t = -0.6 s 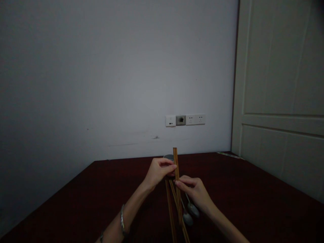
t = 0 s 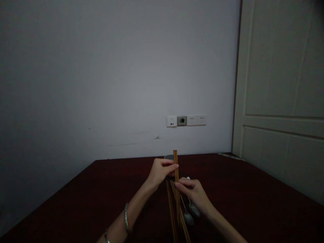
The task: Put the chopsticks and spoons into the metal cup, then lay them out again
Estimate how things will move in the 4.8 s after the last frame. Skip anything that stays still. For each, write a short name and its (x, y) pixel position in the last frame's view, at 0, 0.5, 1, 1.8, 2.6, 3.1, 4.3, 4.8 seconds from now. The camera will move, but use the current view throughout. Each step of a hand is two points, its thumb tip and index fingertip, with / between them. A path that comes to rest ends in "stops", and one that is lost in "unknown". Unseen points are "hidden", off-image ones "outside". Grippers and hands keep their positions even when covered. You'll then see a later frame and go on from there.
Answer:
pair of wooden chopsticks: (177, 187) (172, 187) (172, 191) (170, 186) (166, 156) (168, 142) (168, 152) (168, 152)
left hand: (180, 165)/(179, 166) (174, 163)/(175, 163) (175, 165)/(176, 166) (173, 165)/(175, 165) (163, 155)/(163, 152) (160, 155)/(160, 155) (162, 158)/(162, 160) (163, 159)/(163, 161)
right hand: (177, 183)/(174, 189) (180, 174)/(176, 169) (174, 154)/(172, 152) (171, 153)/(169, 149) (169, 134)/(169, 133) (167, 127)/(168, 127) (168, 140)/(168, 139) (168, 143)/(169, 142)

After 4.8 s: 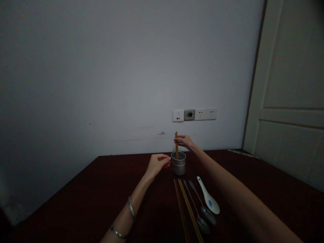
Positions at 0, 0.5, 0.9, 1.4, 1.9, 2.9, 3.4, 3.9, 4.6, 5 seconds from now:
pair of darker wooden chopsticks: (181, 209) (181, 209) (181, 209) (179, 212) (178, 212) (174, 169) (178, 169) (181, 171) (179, 173) (179, 174)
left hand: (172, 158)/(171, 160) (171, 177)/(172, 178) (181, 193)/(173, 195) (181, 196)/(175, 203) (184, 197)/(179, 193) (177, 157)/(174, 159) (182, 160)/(178, 160) (185, 155)/(182, 157) stops
right hand: (175, 140)/(175, 138) (192, 148)/(191, 146) (214, 176)/(210, 170) (215, 181)/(212, 177) (216, 181)/(212, 177) (191, 169)/(185, 161) (182, 170)/(177, 168) (184, 168)/(179, 166) (183, 171)/(178, 169) (182, 171)/(176, 168)

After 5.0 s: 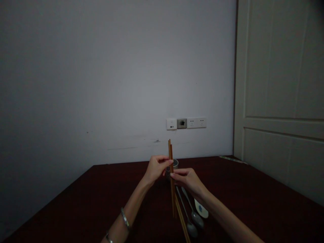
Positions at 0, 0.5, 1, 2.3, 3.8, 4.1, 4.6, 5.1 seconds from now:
left hand: (175, 160)/(173, 164) (174, 160)/(173, 163) (174, 161)/(173, 163) (176, 162)/(174, 165) (177, 166)/(175, 168) (177, 168)/(176, 170) stops
right hand: (171, 174)/(167, 173) (172, 175)/(169, 177) (172, 175)/(170, 177) (173, 175)/(168, 174) (173, 148)/(171, 146) (174, 150)/(172, 148) (175, 152)/(173, 150) (172, 157)/(171, 154)

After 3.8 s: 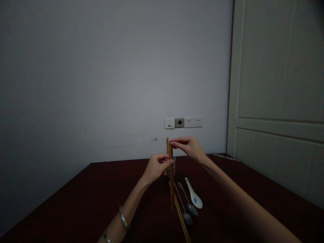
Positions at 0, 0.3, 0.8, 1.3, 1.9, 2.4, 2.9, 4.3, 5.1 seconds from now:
pair of darker wooden chopsticks: (172, 178) (172, 177) (172, 177) (171, 176) (171, 175) (172, 148) (172, 145) (171, 153) (170, 153)
left hand: (175, 160)/(174, 162) (176, 162)/(174, 164) (176, 164)/(174, 165) (175, 163)/(174, 165) (173, 162)/(173, 162) (154, 158)/(155, 162) (150, 160)/(150, 164) (151, 163)/(151, 168) (152, 165)/(152, 168)
right hand: (172, 143)/(170, 142) (173, 145)/(170, 144) (174, 148)/(172, 146) (171, 152)/(169, 150) (169, 150)/(168, 150) (172, 128)/(172, 129) (170, 129)/(171, 129) (169, 141)/(169, 141) (171, 143)/(171, 141)

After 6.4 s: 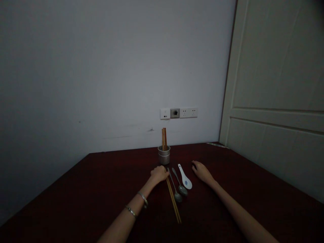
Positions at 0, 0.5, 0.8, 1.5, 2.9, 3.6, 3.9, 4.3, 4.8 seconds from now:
pair of light wooden chopsticks: (172, 194) (171, 194) (166, 190) (166, 172) (163, 169) (164, 170) (165, 171) (166, 172) (161, 168)
left hand: (169, 172)/(165, 174) (169, 174)/(167, 175) (166, 167)/(164, 170) (166, 150)/(164, 152) (164, 144)/(165, 147) (166, 147)/(167, 148) (167, 148)/(168, 149) (168, 148)/(168, 150) (161, 143)/(161, 146)
right hand: (193, 166)/(191, 162) (193, 167)/(191, 162) (194, 167)/(191, 161) (165, 164)/(162, 159) (168, 154)/(164, 152) (164, 141)/(161, 139) (164, 142)/(162, 140) (164, 142)/(162, 140) (166, 148)/(163, 151)

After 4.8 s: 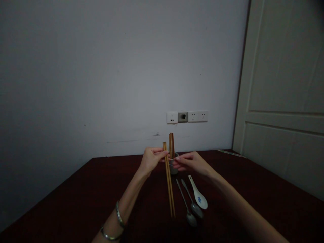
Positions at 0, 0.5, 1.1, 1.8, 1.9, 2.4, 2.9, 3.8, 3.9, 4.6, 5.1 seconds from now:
pair of light wooden chopsticks: (169, 179) (170, 180) (170, 182) (170, 172) (174, 161) (178, 136) (176, 147) (175, 150) stops
left hand: (171, 152)/(170, 154) (173, 153)/(172, 154) (172, 153)/(172, 155) (167, 148)/(166, 149) (164, 147)/(165, 148) (162, 148)/(164, 151) (163, 149)/(166, 152) (164, 150)/(167, 154) (164, 150)/(167, 154) (167, 152)/(169, 156) (168, 155)/(170, 160)
right hand: (177, 158)/(173, 160) (170, 168)/(167, 170) (168, 170)/(168, 172) (169, 161)/(168, 163) (172, 151)/(172, 153) (177, 130)/(178, 131) (175, 142)/(176, 143) (175, 148)/(175, 150) (174, 148)/(175, 150) (173, 148)/(174, 150) (180, 149)/(179, 151)

